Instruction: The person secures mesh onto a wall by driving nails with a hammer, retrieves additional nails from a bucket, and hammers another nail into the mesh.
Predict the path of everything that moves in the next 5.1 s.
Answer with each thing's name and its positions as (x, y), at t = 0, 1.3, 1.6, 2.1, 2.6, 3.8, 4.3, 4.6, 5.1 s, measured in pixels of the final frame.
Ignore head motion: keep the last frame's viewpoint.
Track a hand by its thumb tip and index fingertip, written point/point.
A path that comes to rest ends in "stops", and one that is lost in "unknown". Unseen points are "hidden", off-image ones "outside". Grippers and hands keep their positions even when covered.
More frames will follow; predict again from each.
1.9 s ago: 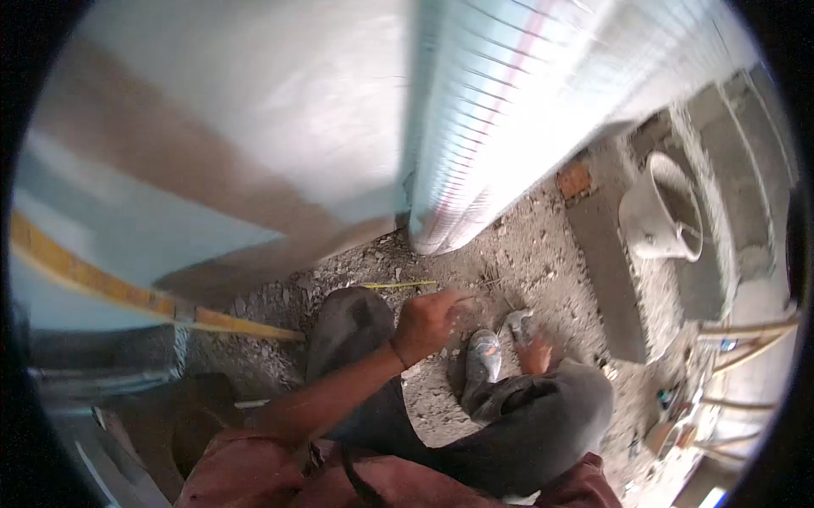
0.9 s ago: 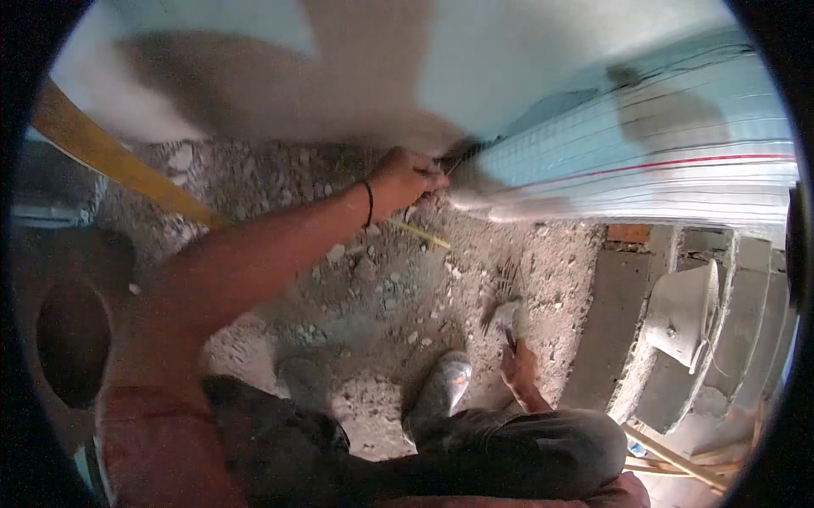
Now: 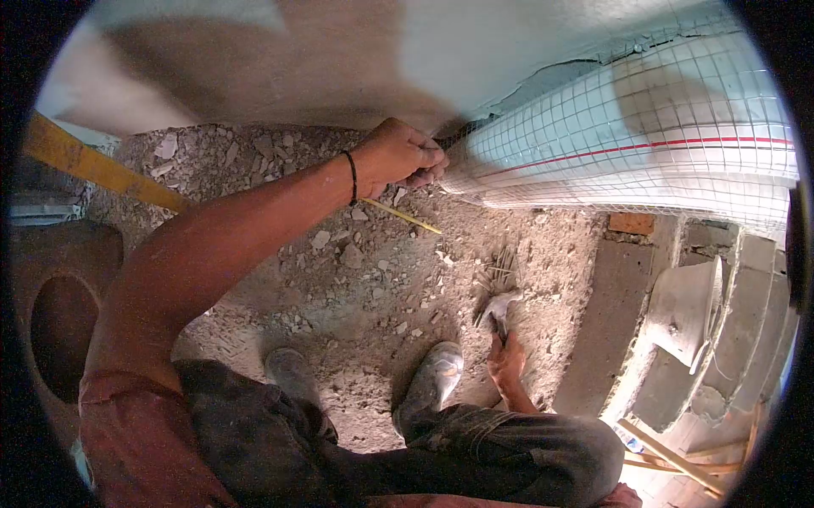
claw hammer: (501, 329) (501, 329) (501, 328) (500, 328) (500, 331) (478, 231) (475, 239) (474, 231) (478, 233)
left hand: (441, 160)/(439, 171) (459, 152)/(446, 159) (459, 152)/(450, 151) (458, 155)/(444, 150) (460, 144)/(451, 152) (466, 139)/(452, 142) (461, 140)/(452, 139) stops
right hand: (495, 336)/(504, 339) (496, 336)/(505, 340) (496, 338)/(504, 341) (496, 337)/(504, 341) (497, 339)/(505, 345) (504, 251)/(522, 245) (502, 250)/(517, 238) (501, 246)/(516, 235) (503, 253)/(519, 241)

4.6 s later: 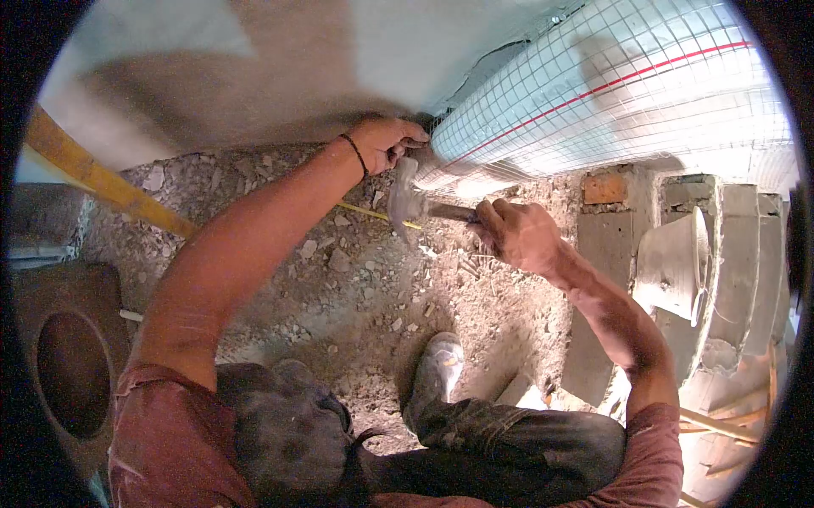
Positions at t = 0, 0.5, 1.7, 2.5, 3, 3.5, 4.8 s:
claw hammer: (444, 211) (450, 213) (443, 205) (445, 190) (446, 192) (437, 208) (437, 204)
left hand: (424, 136)/(413, 135) (425, 131)/(418, 136) (429, 127)/(434, 149) (426, 135)/(430, 150) (430, 124)/(437, 146) (433, 127)/(432, 147) (427, 131)/(430, 143)

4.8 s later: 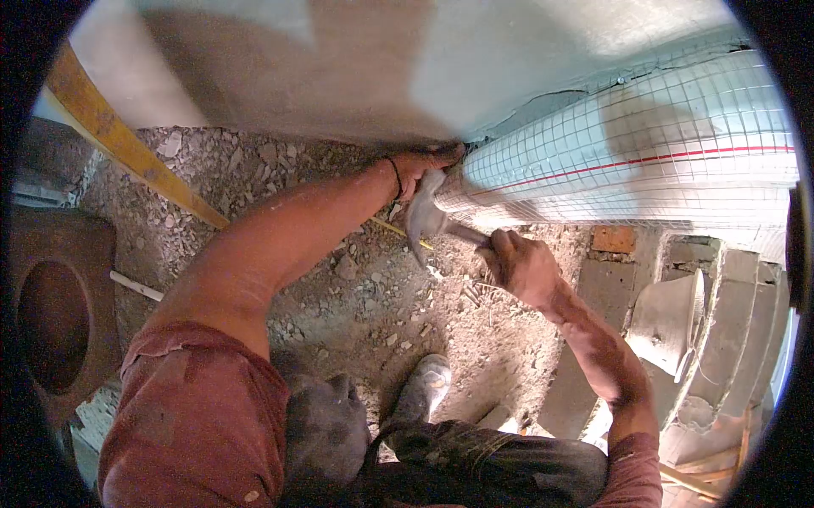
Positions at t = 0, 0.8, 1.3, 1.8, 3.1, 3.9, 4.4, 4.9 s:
claw hammer: (458, 230) (461, 227) (462, 221) (471, 207) stops
left hand: (458, 154)/(457, 166) (467, 157)/(477, 174) (463, 151)/(471, 166) (444, 161)/(453, 174) (460, 165)/(472, 172) (456, 159)/(455, 175) (458, 164)/(465, 174) (463, 165)/(467, 181)
right hand: (480, 255)/(497, 246) (483, 249)/(498, 245) (484, 246)/(500, 242) (489, 233)/(505, 232) (489, 233)/(504, 233) (484, 230)/(498, 231) (484, 238)/(497, 237) (489, 233)/(501, 234)

